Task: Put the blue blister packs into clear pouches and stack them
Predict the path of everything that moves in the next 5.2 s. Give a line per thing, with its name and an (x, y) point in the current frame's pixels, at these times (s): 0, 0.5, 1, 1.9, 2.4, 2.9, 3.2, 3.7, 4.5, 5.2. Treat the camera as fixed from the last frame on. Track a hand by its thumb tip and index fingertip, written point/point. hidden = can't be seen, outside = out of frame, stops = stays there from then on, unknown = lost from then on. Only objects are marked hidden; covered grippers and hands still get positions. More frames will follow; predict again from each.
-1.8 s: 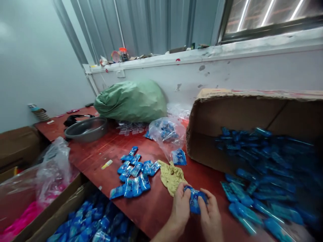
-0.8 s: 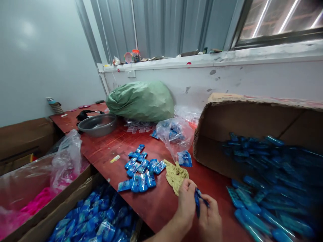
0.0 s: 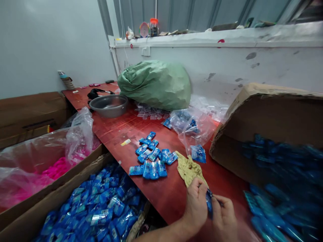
stack of blue printed pouches: (209, 202) (205, 197) (207, 194) (220, 200) (223, 198) (230, 208) (226, 206) (230, 219) (234, 211) (233, 205)
left hand: (204, 186)/(208, 192) (201, 181)/(201, 184) (214, 191)/(211, 196) (226, 188)/(221, 191) (224, 188)/(222, 192) (231, 197)/(226, 194) (229, 193)/(224, 193) (236, 208)/(237, 211) (235, 211)/(237, 212) (238, 197)/(232, 199)
right hand: (214, 199)/(213, 199) (213, 192)/(210, 186) (216, 197)/(207, 193) (232, 198)/(226, 191) (233, 198)/(227, 189) (244, 206)/(236, 199) (240, 217)/(232, 209) (240, 208)/(235, 212) (246, 211)/(242, 206) (249, 201)/(242, 201)

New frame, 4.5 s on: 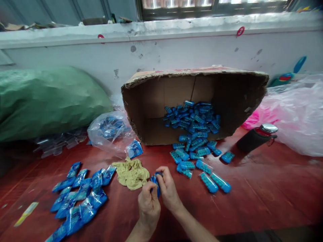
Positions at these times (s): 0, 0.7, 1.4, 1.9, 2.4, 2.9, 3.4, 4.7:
stack of blue printed pouches: (156, 183) (157, 178) (156, 177) (157, 176) (159, 166) (159, 169) (162, 167) (162, 167)
blue printed pouch: hidden hidden hidden hidden hidden hidden (157, 175) (158, 183)
left hand: (153, 185)/(154, 185) (153, 172)/(153, 175) (155, 170)/(155, 173) (155, 171)/(156, 173) (155, 166)/(157, 160) (150, 172)/(153, 164) (134, 184)/(138, 175) (156, 180)/(155, 183)
right hand: (159, 178)/(156, 177) (161, 168)/(158, 171) (160, 168)/(157, 170) (162, 172)/(159, 172) (164, 166)/(160, 163) (165, 165)/(162, 159) (140, 185)/(136, 184) (165, 171)/(161, 171)

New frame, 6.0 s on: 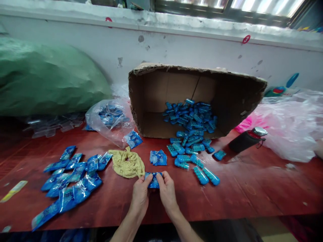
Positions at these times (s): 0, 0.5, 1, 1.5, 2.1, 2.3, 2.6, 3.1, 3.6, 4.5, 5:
blue blister pack: (182, 164) (182, 164) (176, 167) (177, 165) (167, 175) (166, 176) (165, 179) (161, 184) (160, 186) (157, 186) (155, 183)
left hand: (154, 174)/(153, 176) (154, 176)/(153, 179) (147, 177)/(148, 182) (149, 177)/(148, 184) (148, 176)/(148, 184) (148, 177)/(147, 184) (146, 175)/(147, 183) (145, 174)/(145, 178) (144, 173)/(145, 177) (152, 178)/(151, 181) (151, 178)/(156, 175)
right hand: (158, 174)/(158, 181) (158, 173)/(161, 184) (174, 170)/(174, 168) (175, 168)/(173, 159) (170, 171)/(171, 164) (168, 173)/(170, 167) (167, 180)/(171, 172) (164, 185)/(168, 180) (159, 188)/(167, 186) (159, 188)/(160, 184) (156, 196)/(161, 173)

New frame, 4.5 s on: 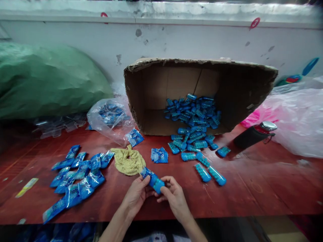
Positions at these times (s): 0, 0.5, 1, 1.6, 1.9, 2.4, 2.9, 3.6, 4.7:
blue printed pouch: (149, 177) (152, 177) (156, 181) (155, 180) (153, 179) (151, 185) (150, 185) hidden hidden
blue blister pack: (157, 184) (154, 181) (157, 183) (157, 181) (155, 180) (152, 186) (150, 187) hidden hidden
pile of wrapped blue packs: (79, 176) (79, 176) (79, 176) (79, 176) (79, 176) (79, 176) (79, 176) (79, 176) (75, 183)
left hand: (152, 176)/(151, 179) (151, 176)/(156, 173) (156, 182)/(162, 179) (158, 180)/(164, 178) (156, 180)/(160, 181) (149, 177)/(149, 181) (147, 180)/(150, 183) unknown
right hand: (159, 186)/(161, 182) (156, 194)/(161, 171) (158, 200)/(159, 169) (161, 187)/(161, 169) (159, 183)/(159, 170) (157, 180)/(155, 173) (152, 192)/(152, 175) (142, 172)/(142, 167) (93, 179)/(91, 163)

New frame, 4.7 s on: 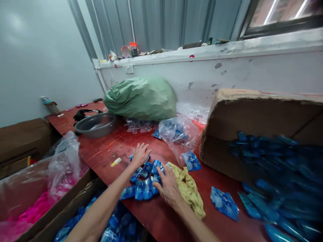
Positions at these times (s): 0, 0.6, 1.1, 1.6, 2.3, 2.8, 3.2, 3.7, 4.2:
yellow cloth: (188, 188) (188, 188) (188, 188) (179, 177) (174, 175) (173, 179) stops
stack of blue printed pouches: (225, 203) (225, 203) (225, 203) (225, 203) (224, 199) (228, 200) (217, 197) (213, 195) (213, 195)
pile of wrapped blue packs: (143, 178) (122, 195) outside hidden hidden hidden hidden hidden hidden
blue printed pouch: hidden hidden hidden hidden hidden (219, 210) (208, 215) (208, 209) (218, 211)
left hand: (151, 151)/(150, 146) (124, 177)/(128, 174) (74, 218)/(80, 213) (189, 193)/(189, 182) (180, 185)/(175, 178) (226, 215)/(222, 217) (212, 216)/(206, 215) (212, 211)/(206, 210) (227, 213)/(221, 213)
right hand: (156, 184)/(157, 168) (121, 207)/(124, 186) (150, 200)/(149, 192) (186, 195)/(179, 188) (234, 214)/(226, 207) (230, 225)/(222, 219) (221, 197)/(220, 185) (215, 208)/(210, 205) (229, 211)/(228, 224)

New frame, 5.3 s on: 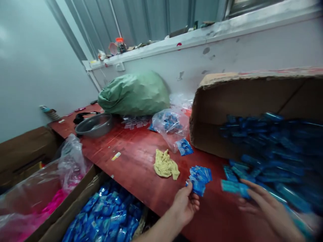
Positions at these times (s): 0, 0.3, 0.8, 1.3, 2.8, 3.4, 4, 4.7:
yellow cloth: (166, 165) (166, 165) (166, 165) (166, 165) (166, 165) (166, 165) (168, 160) (169, 157)
blue printed pouch: (197, 186) (198, 183) (202, 183) (207, 182) (228, 199) (170, 171) (161, 172) (161, 172)
blue blister pack: (227, 193) (217, 192) (217, 195) (220, 195) (227, 207) (167, 171) (160, 172) (160, 172)
left hand: (189, 180)/(192, 189) (189, 180)/(191, 185) (191, 180)/(193, 186) (194, 178)/(193, 183) (210, 202)/(217, 204) (163, 169)/(171, 168) (166, 163)/(167, 161) (173, 162)/(170, 160)

